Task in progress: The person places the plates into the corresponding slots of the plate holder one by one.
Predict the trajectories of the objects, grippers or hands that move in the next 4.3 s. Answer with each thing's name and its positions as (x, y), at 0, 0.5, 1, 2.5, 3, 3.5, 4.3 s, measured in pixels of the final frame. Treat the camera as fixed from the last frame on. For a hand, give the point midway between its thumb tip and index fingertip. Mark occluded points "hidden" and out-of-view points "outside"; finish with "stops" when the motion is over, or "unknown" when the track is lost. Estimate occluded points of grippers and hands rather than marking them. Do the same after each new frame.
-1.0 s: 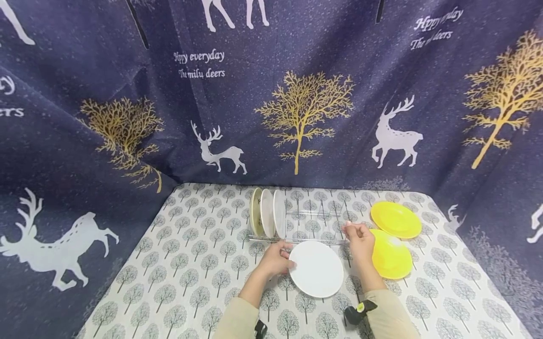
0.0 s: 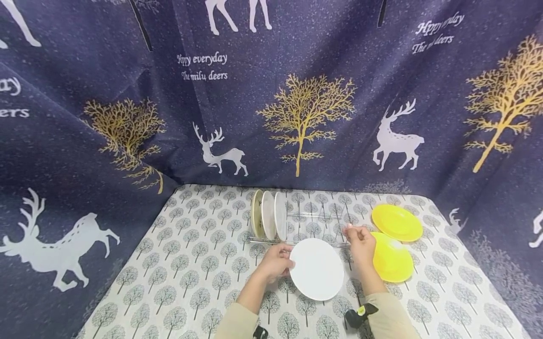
white plate: (316, 269) (314, 268) (305, 259) (283, 214) (280, 200) (284, 200) (291, 213)
left hand: (294, 259) (291, 260) (281, 256) (264, 226) (267, 215) (275, 214) (286, 225)

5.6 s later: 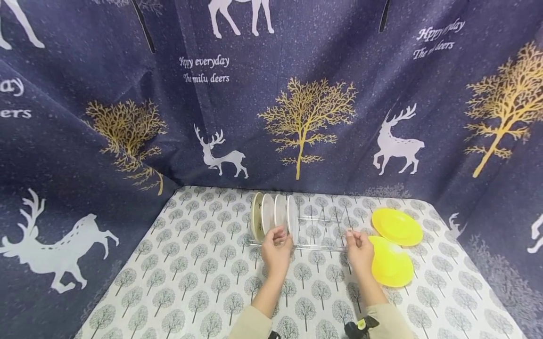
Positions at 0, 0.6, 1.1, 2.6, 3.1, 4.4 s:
yellow plate: (390, 262) (390, 262) (390, 262) (390, 262) (384, 256) (387, 239)
left hand: (287, 232) (263, 231) (248, 227) stops
right hand: (348, 233) (356, 234) (359, 236) (370, 266) (365, 270) (391, 244)

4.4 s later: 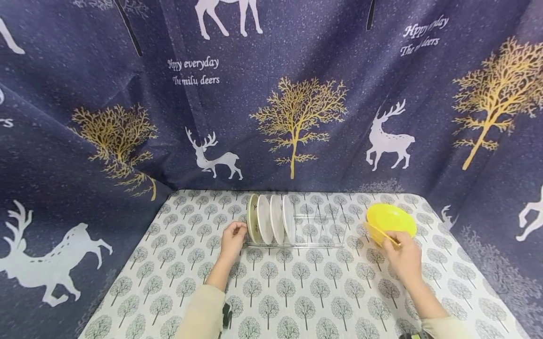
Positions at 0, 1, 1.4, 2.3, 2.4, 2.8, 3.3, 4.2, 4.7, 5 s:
yellow plate: (382, 234) (373, 229) (362, 220) (338, 201) (333, 200) (318, 200) (308, 201) (302, 215) (300, 214) (297, 214)
right hand: (386, 239) (387, 231) (376, 224) (351, 205) (346, 205) (329, 203) (317, 206) (307, 218) (301, 221) (297, 222)

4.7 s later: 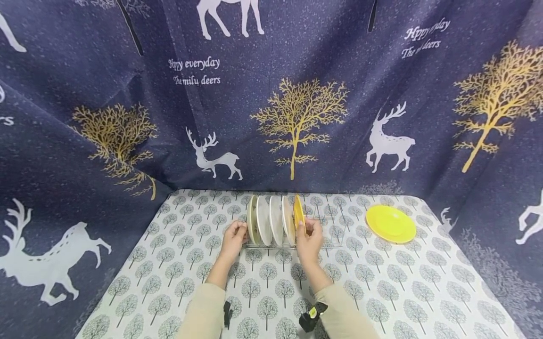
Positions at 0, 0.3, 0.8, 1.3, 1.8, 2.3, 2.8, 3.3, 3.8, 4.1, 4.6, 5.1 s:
right hand: (301, 222) (297, 223) (298, 225) (312, 228) (342, 225) (367, 228) (377, 230) (380, 231) (378, 227) (374, 226) (375, 229) (383, 221)

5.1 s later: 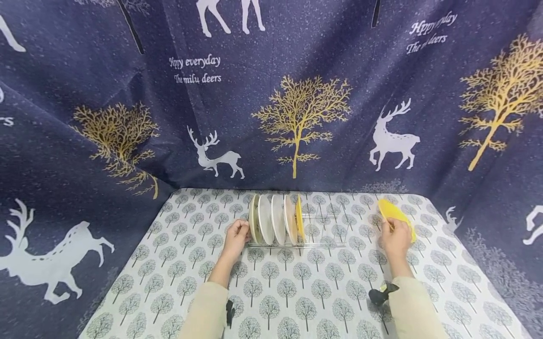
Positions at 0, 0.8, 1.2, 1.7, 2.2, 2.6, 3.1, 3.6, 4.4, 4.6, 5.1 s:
yellow plate: (397, 217) (383, 215) (382, 213) (379, 209) (368, 206) (356, 203) (345, 200) (329, 198) (315, 207) (315, 213) (314, 218)
right hand: (387, 220) (400, 215) (396, 217) (392, 214) (381, 211) (368, 208) (357, 207) (340, 205) (321, 217) (320, 222) (317, 227)

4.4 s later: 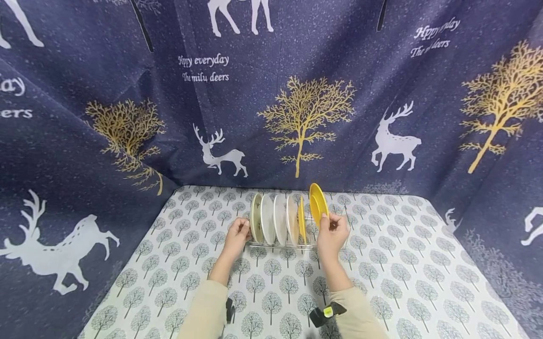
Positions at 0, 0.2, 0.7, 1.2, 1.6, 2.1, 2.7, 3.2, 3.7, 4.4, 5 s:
yellow plate: (319, 205) (318, 211) (317, 216) (316, 216) (314, 216) (316, 219) (316, 219) (316, 224) (316, 228) stops
left hand: (248, 225) (248, 225) (248, 225) (249, 225) (249, 225) (245, 226) (248, 226) (247, 220) (247, 214) (249, 229) (251, 226)
right hand: (325, 215) (323, 220) (320, 225) (317, 226) (314, 228) (347, 221) (346, 226) (346, 234) (345, 246) (353, 219) (353, 218)

